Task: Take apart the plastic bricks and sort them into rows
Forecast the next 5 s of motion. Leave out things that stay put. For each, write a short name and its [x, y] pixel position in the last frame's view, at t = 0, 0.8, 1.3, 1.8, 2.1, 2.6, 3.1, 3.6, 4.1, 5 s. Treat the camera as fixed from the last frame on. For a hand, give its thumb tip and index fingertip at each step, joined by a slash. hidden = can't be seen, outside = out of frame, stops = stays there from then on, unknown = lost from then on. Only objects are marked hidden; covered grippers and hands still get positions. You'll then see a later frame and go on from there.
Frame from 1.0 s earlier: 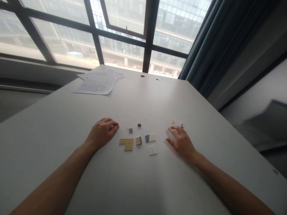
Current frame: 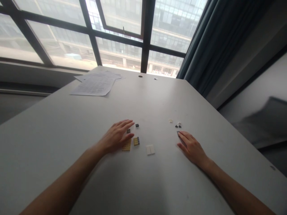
L-shaped group of tan bricks: [127, 146] [127, 146] [127, 146] [127, 146] [127, 146] [127, 146] [143, 154] [157, 160] [160, 151] [165, 140]
white brick group: [150, 149] [150, 149] [150, 149] [150, 149] [150, 149] [150, 149] [162, 145] [172, 142] [174, 142] [177, 143]
left hand: [134, 134]/[135, 124] [167, 133]/[165, 122] [126, 145]/[130, 130] [162, 141]/[160, 130] [176, 142]/[172, 129] [120, 156]/[123, 132] unknown
right hand: [178, 143]/[178, 133] [178, 142]/[177, 133] [179, 142]/[179, 132] [180, 142]/[179, 133] [179, 141]/[179, 133] [169, 155]/[168, 140] [165, 173]/[162, 145] [174, 166]/[173, 142] [174, 164]/[174, 141] [179, 153]/[182, 134]

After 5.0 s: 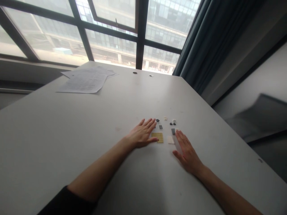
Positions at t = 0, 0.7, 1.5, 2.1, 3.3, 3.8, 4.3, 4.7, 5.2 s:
pile of mixed plastic bricks: hidden hidden hidden [131, 128] [83, 140] [83, 140] [83, 140] [83, 140] [89, 128]
right hand: [173, 151]/[176, 132] [189, 166]/[178, 129] [169, 154]/[171, 129] [128, 136]/[128, 124] [93, 149]/[88, 131] unknown

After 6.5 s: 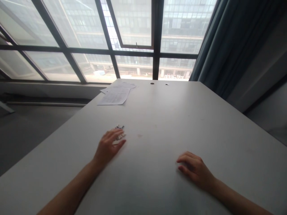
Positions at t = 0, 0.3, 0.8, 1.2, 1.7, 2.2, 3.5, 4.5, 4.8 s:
pile of mixed plastic bricks: [119, 132] [127, 131] [155, 135] [153, 133] [153, 133] [150, 133] stops
long narrow tan brick: hidden hidden hidden hidden hidden hidden [152, 140] [144, 151] [140, 149]
left hand: [125, 143]/[125, 133] [133, 137]/[132, 125] [153, 138]/[153, 125] [150, 141]/[151, 128] [146, 137]/[146, 129] [143, 134]/[143, 133] [149, 140]/[150, 140] [143, 155]/[144, 143] [139, 153]/[141, 144]
right hand: [179, 169]/[177, 166] [175, 167]/[172, 156] [153, 151]/[158, 126] [154, 143]/[155, 125] [156, 139]/[159, 125] [153, 153]/[152, 140] [154, 143]/[155, 142] [143, 143]/[146, 143] [148, 140]/[147, 139]

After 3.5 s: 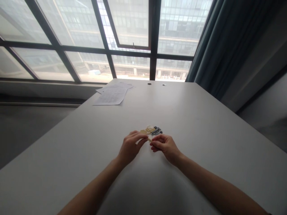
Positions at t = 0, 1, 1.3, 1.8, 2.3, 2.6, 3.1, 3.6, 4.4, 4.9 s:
long narrow tan brick: [149, 140] [141, 151] [137, 149] [135, 149] [133, 148] [134, 149] [133, 154] [133, 152] [133, 150] [133, 149]
long narrow tan brick: hidden hidden hidden [146, 134] [146, 134] [146, 135] [137, 143] [136, 145] [138, 149] [134, 149]
left hand: [147, 140]/[148, 140] [140, 155]/[142, 143] [136, 153]/[138, 144] [134, 156]/[136, 144] [133, 155]/[135, 143] [133, 155]/[135, 144] [135, 145]/[136, 146] [137, 148]/[136, 151] [133, 158]/[135, 142] [133, 155]/[135, 144]
right hand: [152, 142]/[153, 141] [140, 143]/[144, 143] [145, 140]/[144, 139] [150, 132]/[149, 133] [150, 133]/[149, 133] [149, 133]/[149, 134] [141, 140]/[140, 142] [137, 154]/[136, 137] [139, 156]/[137, 143] [137, 154]/[135, 144]

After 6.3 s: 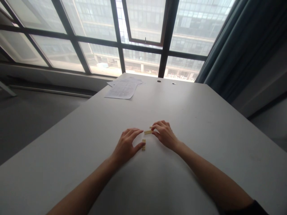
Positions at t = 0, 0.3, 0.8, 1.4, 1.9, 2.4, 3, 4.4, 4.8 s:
long wide tan brick: [148, 133] [148, 136] [148, 142] [132, 132] [140, 145] stops
left hand: [144, 142]/[144, 132] [146, 139]/[145, 138] [149, 149]/[148, 135] [126, 133]/[139, 131] [141, 151]/[140, 140] [141, 151]/[142, 136] [141, 150]/[142, 138] [136, 129]/[138, 127] [135, 136]/[137, 136]
right hand: [152, 132]/[152, 131] [151, 133]/[151, 132] [149, 133]/[152, 131] [150, 132]/[150, 132] [146, 150]/[143, 149] [149, 144]/[146, 140] [147, 147]/[144, 145] [161, 129]/[158, 124] [157, 127]/[155, 129]

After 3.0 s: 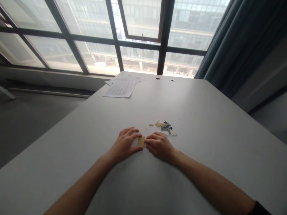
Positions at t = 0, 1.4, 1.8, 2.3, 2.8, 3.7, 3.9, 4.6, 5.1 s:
small tan brick: [151, 125] [151, 125] [152, 128] [152, 131] [143, 134] [130, 144] [130, 143] [128, 143] [127, 143]
left hand: [141, 148]/[142, 136] [135, 128]/[137, 125] [135, 134]/[137, 135] [133, 142]/[136, 140] [127, 139]/[127, 141] [122, 143]/[124, 143] [128, 144]/[130, 143] [128, 145]/[125, 142] [117, 142]/[122, 140]
right hand: [147, 145]/[144, 143] [160, 126]/[157, 122] [156, 124]/[155, 126] [153, 132]/[150, 130] [144, 137]/[143, 132] [135, 137]/[131, 139] [136, 134]/[133, 137] [133, 137]/[131, 134] [125, 140]/[125, 139]

